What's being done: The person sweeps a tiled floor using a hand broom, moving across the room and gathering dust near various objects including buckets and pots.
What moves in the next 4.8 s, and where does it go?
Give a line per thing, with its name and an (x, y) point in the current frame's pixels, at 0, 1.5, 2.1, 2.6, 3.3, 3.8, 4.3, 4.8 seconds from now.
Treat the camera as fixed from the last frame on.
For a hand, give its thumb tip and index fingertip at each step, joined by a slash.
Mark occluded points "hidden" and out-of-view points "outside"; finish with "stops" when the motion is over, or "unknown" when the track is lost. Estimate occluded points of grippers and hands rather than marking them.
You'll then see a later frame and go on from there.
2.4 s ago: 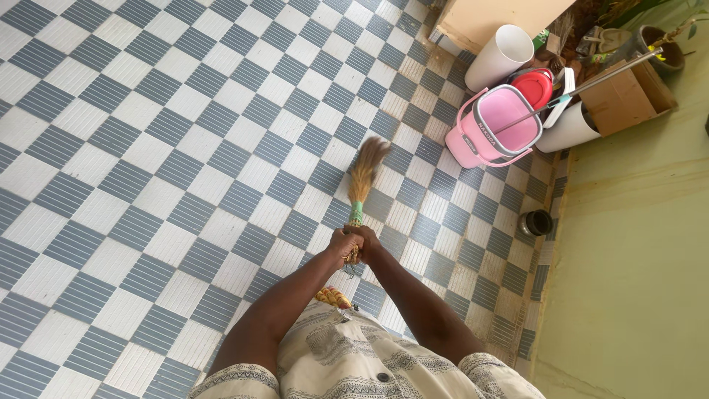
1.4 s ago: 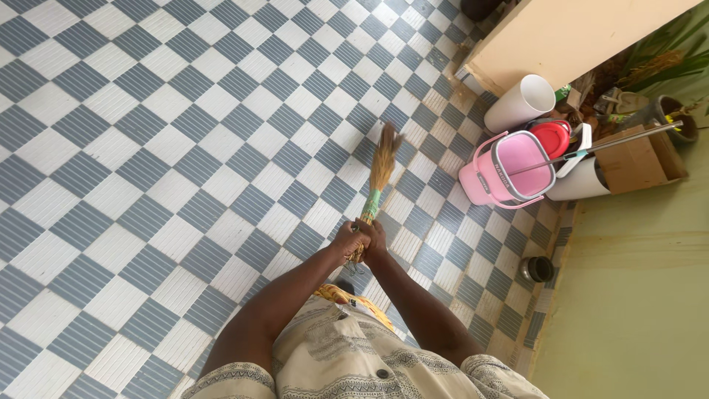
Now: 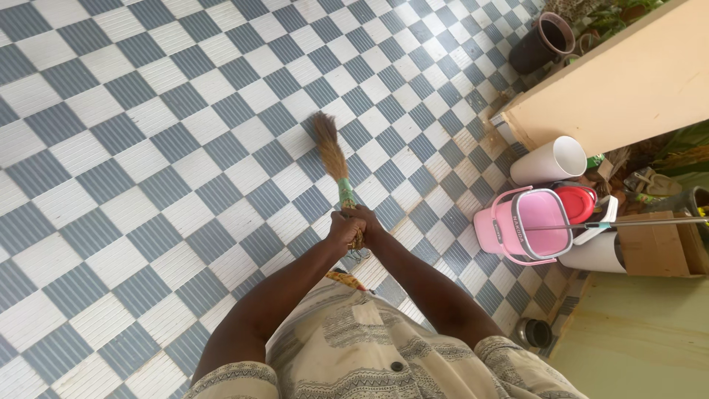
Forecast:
grass hand broom with green band: (341, 175) (275, 221) (234, 250) (242, 240) (330, 276) (264, 316) (280, 338) (229, 381)
left hand: (365, 225)/(346, 215) (288, 266)/(288, 261) (258, 293)/(251, 286) (280, 298)/(262, 287) (348, 316)/(347, 312) (305, 353)/(286, 342) (295, 389)/(295, 375) outside
right hand: (343, 210)/(335, 212) (272, 249)/(273, 252) (237, 284)/(246, 287) (257, 284)/(271, 264) (323, 299)/(322, 300) (277, 346)/(274, 333) (273, 363)/(275, 346) outside/(240, 379)

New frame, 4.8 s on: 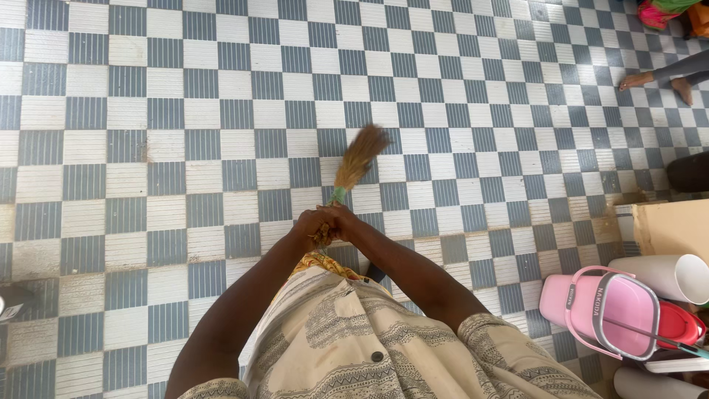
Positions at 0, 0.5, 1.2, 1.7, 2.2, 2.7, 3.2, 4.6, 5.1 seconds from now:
grass hand broom with green band: (342, 186) (317, 165) (318, 194) (315, 164) (370, 165) (343, 167) (303, 147) (275, 188) (262, 255)
left hand: (332, 220)/(332, 220) (324, 237)/(309, 219) (306, 257)/(299, 244) (324, 233)/(310, 219) (367, 248)/(353, 227) (359, 233)/(343, 218) (368, 209)/(332, 203) (361, 207)/(331, 213) (348, 220)/(329, 241)
right hand: (319, 208)/(334, 205) (311, 212)/(324, 204) (297, 239)/(304, 239) (308, 211)/(312, 208) (353, 217)/(356, 221) (335, 215)/(337, 219) (330, 200)/(332, 195) (321, 213)/(320, 209) (319, 249)/(312, 243)

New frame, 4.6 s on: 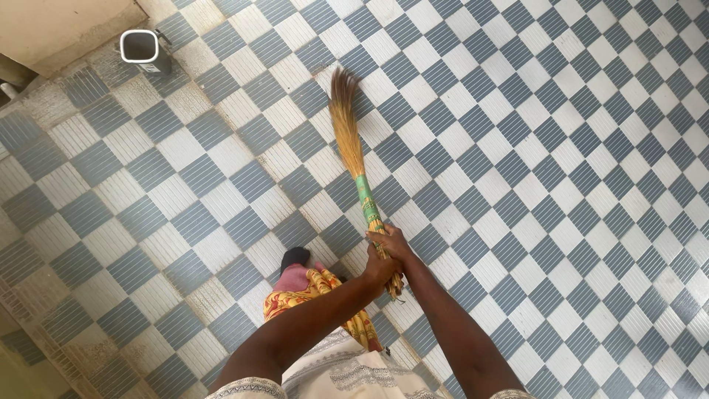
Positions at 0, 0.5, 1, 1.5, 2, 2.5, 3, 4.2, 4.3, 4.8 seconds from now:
grass hand broom with green band: (361, 180) (298, 209) (306, 166) (302, 117) (242, 153) (273, 104) (241, 83) (239, 10) (222, 10) (242, 16)
left hand: (399, 266)/(374, 243) (379, 263)/(348, 258) (358, 221)/(348, 211) (337, 197)/(313, 182) (312, 186)/(291, 188) (313, 156)/(303, 153) (283, 154)/(260, 142) (282, 76)/(256, 65) (277, 68)/(252, 58) (287, 54)/(266, 55)
right hand: (368, 234)/(371, 230) (335, 255)/(336, 244) (324, 203)/(331, 206) (311, 169)/(316, 169) (273, 185)/(278, 187) (287, 141)/(294, 149) (255, 135)/(260, 137) (255, 65)/(258, 67) (248, 66)/(252, 69) (256, 49)/(263, 58)

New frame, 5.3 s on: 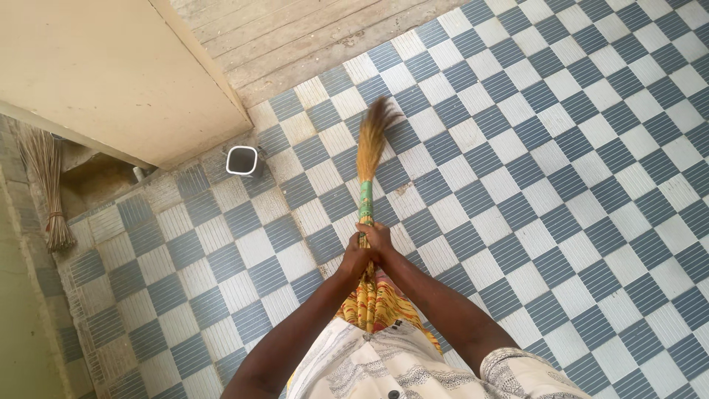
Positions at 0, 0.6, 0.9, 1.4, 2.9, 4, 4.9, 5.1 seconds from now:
grass hand broom with green band: (366, 184) (310, 180) (333, 151) (284, 125) (278, 94) (284, 62) (312, 29) (316, 54)
left hand: (376, 255)/(367, 236) (344, 218)/(335, 211) (341, 200)/(341, 194) (308, 183)/(294, 171) (305, 123)/(296, 117) (322, 79)/(302, 80) (343, 67)/(326, 66) (347, 73)/(329, 80)
right hand: (357, 222)/(359, 225) (318, 207)/(322, 209) (327, 182)/(330, 187) (291, 168)/(296, 170) (285, 129)/(294, 134) (298, 96)/(300, 101) (322, 72)/(324, 76) (325, 84)/(330, 91)

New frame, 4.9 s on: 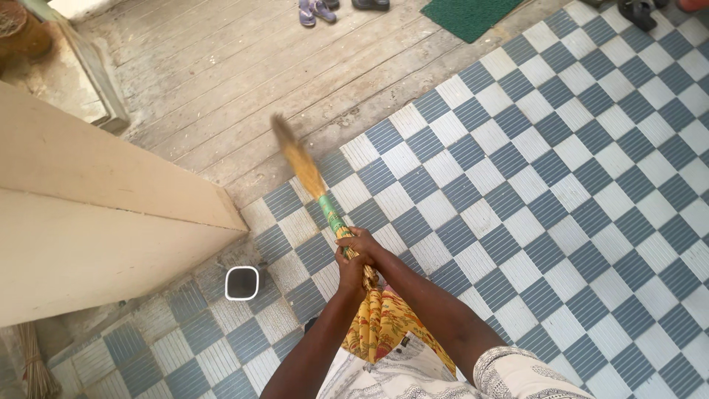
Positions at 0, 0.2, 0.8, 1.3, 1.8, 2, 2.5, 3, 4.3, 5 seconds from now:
grass hand broom with green band: (323, 197) (329, 223) (362, 233) (372, 284) (367, 283) (351, 315) (401, 338) outside outside outside
left hand: (368, 260)/(344, 243) (374, 266)/(348, 256) (382, 321)/(361, 285) (389, 358)/(379, 315) (389, 385)/(372, 338) outside/(383, 362) outside/(398, 384) outside outside outside
right hand: (338, 242)/(339, 237) (343, 253)/(347, 249) (360, 282)/(363, 279) (365, 313)/(370, 307) (367, 339)/(374, 323) (358, 372)/(360, 358) (391, 384)/(394, 375) outside outside outside

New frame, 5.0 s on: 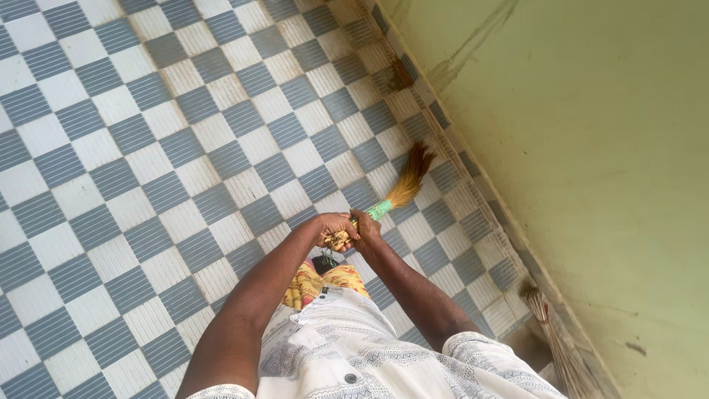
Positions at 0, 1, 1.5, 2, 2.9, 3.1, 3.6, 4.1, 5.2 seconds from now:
grass hand broom with green band: (389, 203) (264, 204) (200, 248) (306, 206) (262, 156) (252, 141) (340, 71) (295, 83) (333, 26)
left hand: (358, 236)/(356, 227) (288, 241)/(290, 239) (267, 263)/(234, 269) (299, 259)/(304, 253) (297, 181)/(297, 183) (307, 165)/(274, 166) (343, 118)/(331, 106) (327, 106)/(326, 109) (336, 64)/(329, 63)
right hand: (354, 210)/(352, 216) (267, 232)/(270, 236) (239, 265)/(234, 260) (285, 233)/(283, 229) (290, 199)/(270, 183) (295, 179)/(277, 168) (325, 105)/(325, 107) (318, 128)/(298, 112) (322, 57)/(317, 66)

